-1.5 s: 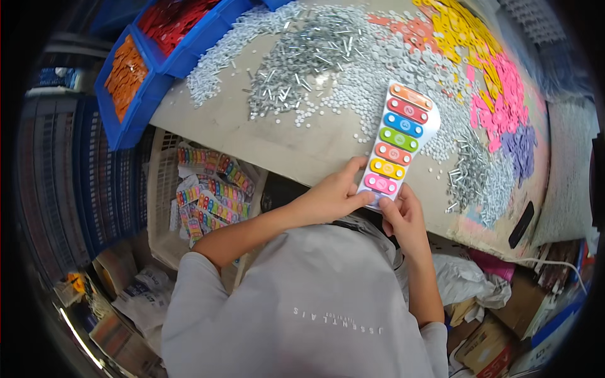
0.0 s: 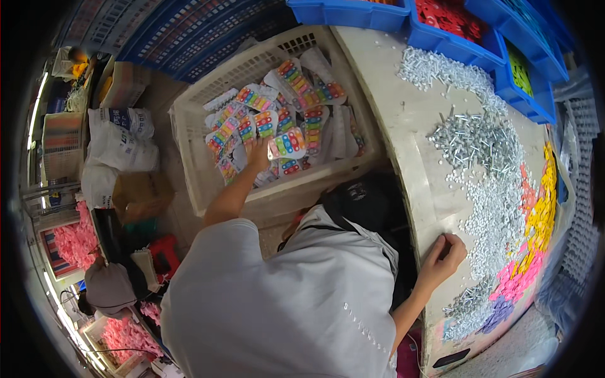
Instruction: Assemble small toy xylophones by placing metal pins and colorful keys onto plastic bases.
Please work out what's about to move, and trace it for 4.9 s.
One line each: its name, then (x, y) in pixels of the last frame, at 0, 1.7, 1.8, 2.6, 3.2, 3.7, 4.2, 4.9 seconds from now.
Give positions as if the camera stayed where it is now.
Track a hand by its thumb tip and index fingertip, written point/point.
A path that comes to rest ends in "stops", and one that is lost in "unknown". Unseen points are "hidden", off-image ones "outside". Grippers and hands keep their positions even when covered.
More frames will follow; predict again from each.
white plastic xylophone base: hidden (563, 197) (565, 196) (571, 216) (479, 260) (460, 243) (472, 246) (472, 246)
left hand: (269, 160)/(268, 140) (422, 224)/(426, 224) (423, 224)/(427, 224) (422, 224)/(428, 223) (436, 263)/(461, 245) (428, 251)/(447, 247) (463, 213)/(473, 209) (469, 151)/(475, 153)
right hand: (444, 237)/(446, 236) (559, 226)/(566, 223) (559, 227)/(567, 225) (567, 231)/(564, 235) (522, 250)/(520, 253) (491, 269)/(496, 268) (465, 294)/(470, 291) (467, 292)/(472, 289)

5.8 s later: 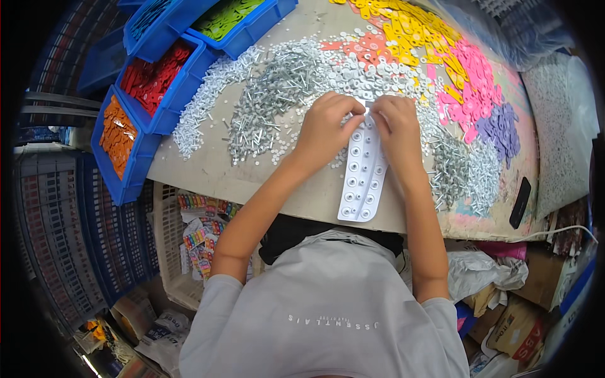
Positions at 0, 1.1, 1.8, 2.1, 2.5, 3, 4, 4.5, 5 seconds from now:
left hand: (360, 119)/(358, 111) (267, 121)/(267, 118) (258, 137)/(258, 134) (125, 76)/(127, 73) (173, 74)/(163, 69) (249, 154)/(245, 148) (369, 149)/(367, 143) (308, 139)/(306, 129) (277, 136)/(274, 130)
right hand: (380, 115)/(381, 108) (447, 159)/(447, 156) (386, 155)/(384, 151) (386, 155)/(383, 151) (384, 158)/(389, 151) (392, 147)/(399, 145) (430, 188)/(434, 184) (444, 181)/(444, 179) (375, 171)/(377, 163)

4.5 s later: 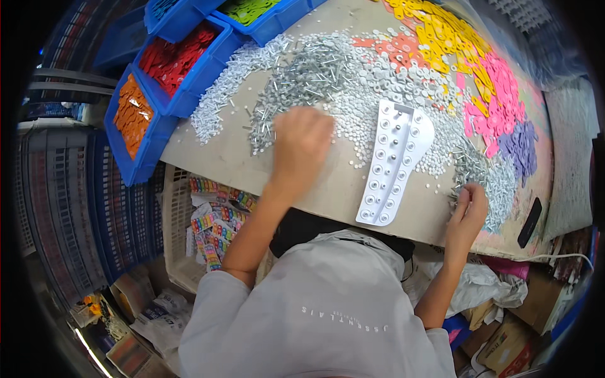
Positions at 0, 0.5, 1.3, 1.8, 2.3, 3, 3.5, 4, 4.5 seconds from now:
left hand: (332, 135)/(332, 125) (300, 129)/(298, 123) (387, 181)/(386, 175) (364, 171)/(365, 163) (311, 124)/(309, 120) (366, 207)/(367, 201) (370, 216)/(374, 212) (375, 221)/(377, 209) (387, 119)/(387, 107)
right hand: (461, 192)/(462, 190) (397, 175)/(400, 167) (451, 199)/(452, 194) (454, 194)/(457, 191) (460, 188)/(462, 187) (386, 203)/(388, 195) (395, 208)/(388, 200) (401, 196)/(398, 186) (429, 141)/(434, 124)

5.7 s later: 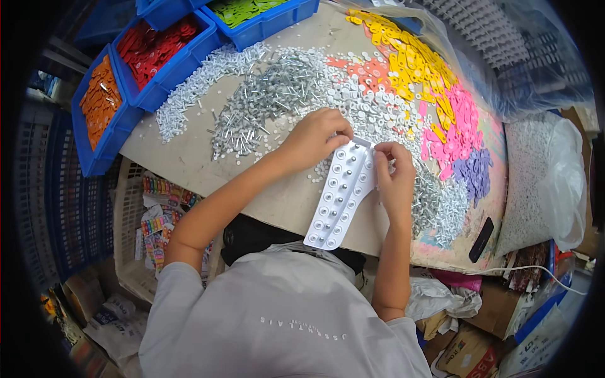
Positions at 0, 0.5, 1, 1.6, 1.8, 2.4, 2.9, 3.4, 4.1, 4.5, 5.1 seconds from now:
left hand: (346, 140)/(346, 136) (346, 143)/(344, 137) (345, 112)/(342, 109) (341, 116)/(342, 110) (344, 142)/(346, 136) (343, 157)/(340, 151) (348, 153)/(341, 148) (355, 137)/(358, 135) (339, 137)/(341, 131) (338, 156)/(339, 152) (338, 173)/(339, 168)
right hand: (380, 155)/(379, 150) (376, 154)/(379, 151) (376, 155)/(378, 151) (383, 129)/(383, 124) (378, 132)/(378, 126) (374, 167)/(374, 162) (371, 167)/(373, 162) (402, 154)/(403, 148) (389, 133)/(391, 127) (387, 129)/(388, 126) (367, 181)/(368, 177)

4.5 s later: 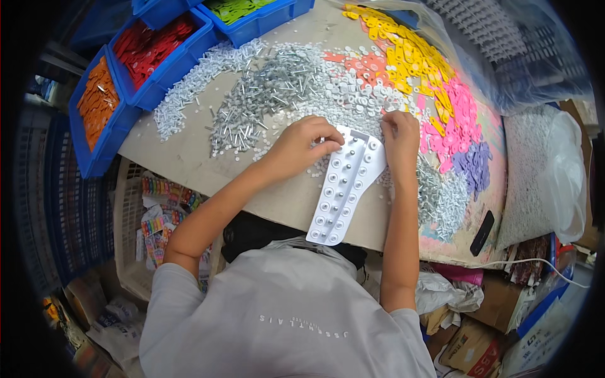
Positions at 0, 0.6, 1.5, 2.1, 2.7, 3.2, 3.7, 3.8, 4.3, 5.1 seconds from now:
left hand: (336, 150)/(336, 146) (337, 167)/(338, 162) (344, 125)/(342, 119) (347, 103)/(342, 101) (330, 180)/(333, 175) (332, 178)/(332, 171) (321, 127)/(320, 121) (320, 114)/(320, 109) (340, 103)/(338, 98) (329, 191)/(331, 187)
right hand: (385, 122)/(386, 119) (366, 174)/(367, 170) (368, 171)/(369, 166) (403, 120)/(404, 116) (373, 177)/(374, 174) (358, 184)/(363, 180) (399, 127)/(401, 123) (394, 119)/(396, 115) (402, 138)/(403, 136) (356, 196)/(359, 194)

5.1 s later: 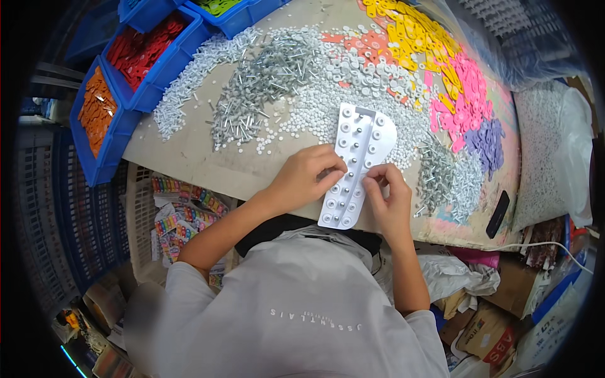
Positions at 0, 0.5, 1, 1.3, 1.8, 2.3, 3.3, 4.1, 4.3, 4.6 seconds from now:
left hand: (339, 176)/(341, 172) (339, 176)/(338, 168) (337, 71)/(331, 71) (335, 68)/(331, 67) (324, 131)/(326, 130) (333, 191)/(336, 185) (355, 93)/(354, 88) (356, 90)/(354, 84) (344, 124)/(346, 115) (331, 206)/(335, 199)
right hand: (368, 181)/(370, 178) (363, 179)/(369, 176) (402, 141)/(403, 139) (403, 101)/(405, 99) (396, 136)/(398, 131) (359, 192)/(361, 189) (397, 95)/(398, 90) (400, 143)/(403, 140) (384, 188)/(385, 183) (358, 209)/(360, 206)

